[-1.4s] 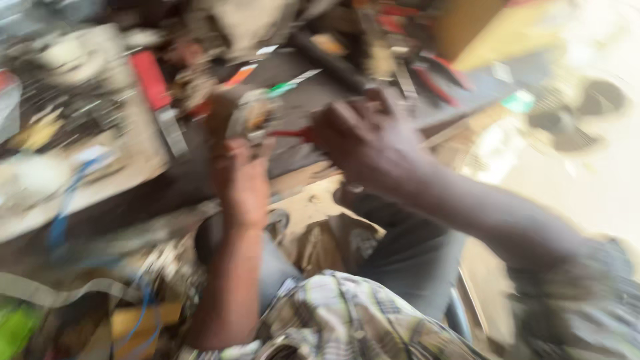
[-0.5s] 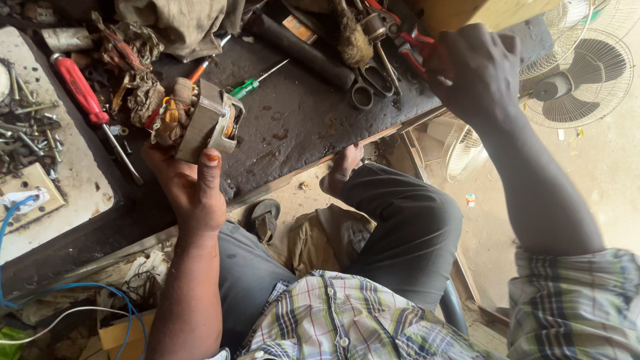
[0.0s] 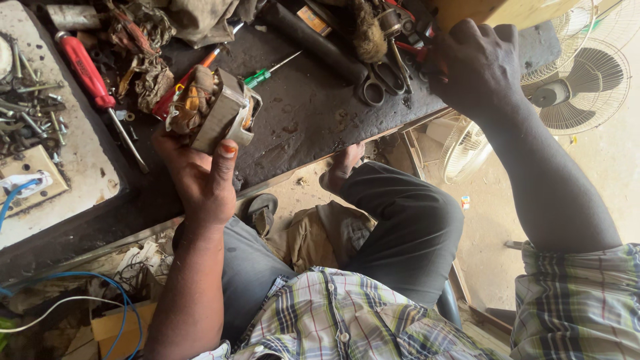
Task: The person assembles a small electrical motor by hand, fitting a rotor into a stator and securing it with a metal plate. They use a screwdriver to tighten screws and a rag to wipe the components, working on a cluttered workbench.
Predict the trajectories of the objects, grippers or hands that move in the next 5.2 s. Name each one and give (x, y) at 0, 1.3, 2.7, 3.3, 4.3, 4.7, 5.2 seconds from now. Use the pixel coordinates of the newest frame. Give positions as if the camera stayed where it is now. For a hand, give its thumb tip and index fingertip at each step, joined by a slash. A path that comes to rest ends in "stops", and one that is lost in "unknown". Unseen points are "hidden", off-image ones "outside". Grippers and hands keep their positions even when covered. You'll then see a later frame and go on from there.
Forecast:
motor stator with copper windings and wires: (213, 111) (211, 111) (218, 113) (217, 115) (245, 141) (278, 137) (295, 138)
orange and black oil bottle with red nozzle: (438, 62) (448, 91) (429, 58) (435, 58) (490, 26) stops
left hand: (228, 149)/(180, 113) (227, 150)/(178, 115) (235, 153)/(187, 116) (237, 154)/(186, 119) (273, 176)/(206, 139) (304, 170)/(253, 137) (332, 171)/(307, 141)
right hand: (433, 76)/(433, 51) (440, 93)/(447, 86) (421, 64)/(426, 46) (428, 63)/(431, 47) (500, 56)/(530, 37) (387, 51)/(400, 41) (382, 24)/outside

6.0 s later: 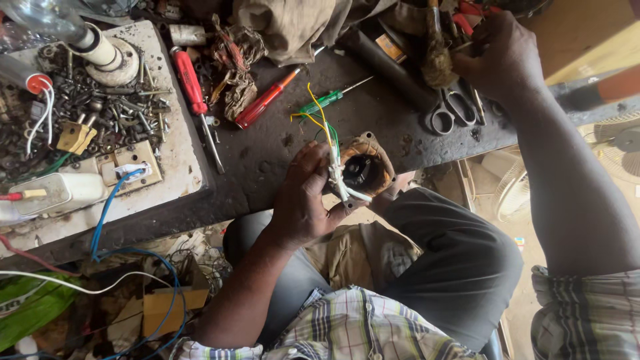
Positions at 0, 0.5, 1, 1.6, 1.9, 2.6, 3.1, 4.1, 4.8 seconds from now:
cylindrical rotor with steel shaft: (468, 50) (516, 35) (585, 127) (408, 190) (396, 186) (392, 184) (379, 177) (370, 163) (373, 165)
right hand: (461, 59)/(486, 32) (500, 39)/(508, 10) (551, 198)/(588, 129) (401, 215)/(421, 157) (394, 213)/(401, 160) (402, 200)/(383, 165) (394, 193)/(386, 157) (379, 183)/(364, 152) (382, 186)/(361, 147)

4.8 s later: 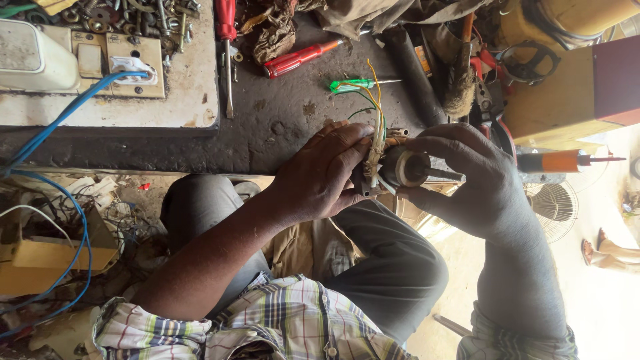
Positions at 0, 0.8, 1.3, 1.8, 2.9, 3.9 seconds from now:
right hand: (405, 189)/(412, 145) (405, 188)/(411, 145) (404, 191)/(410, 150) (392, 197)/(419, 159) (389, 189)/(417, 166) (397, 193)/(401, 149)

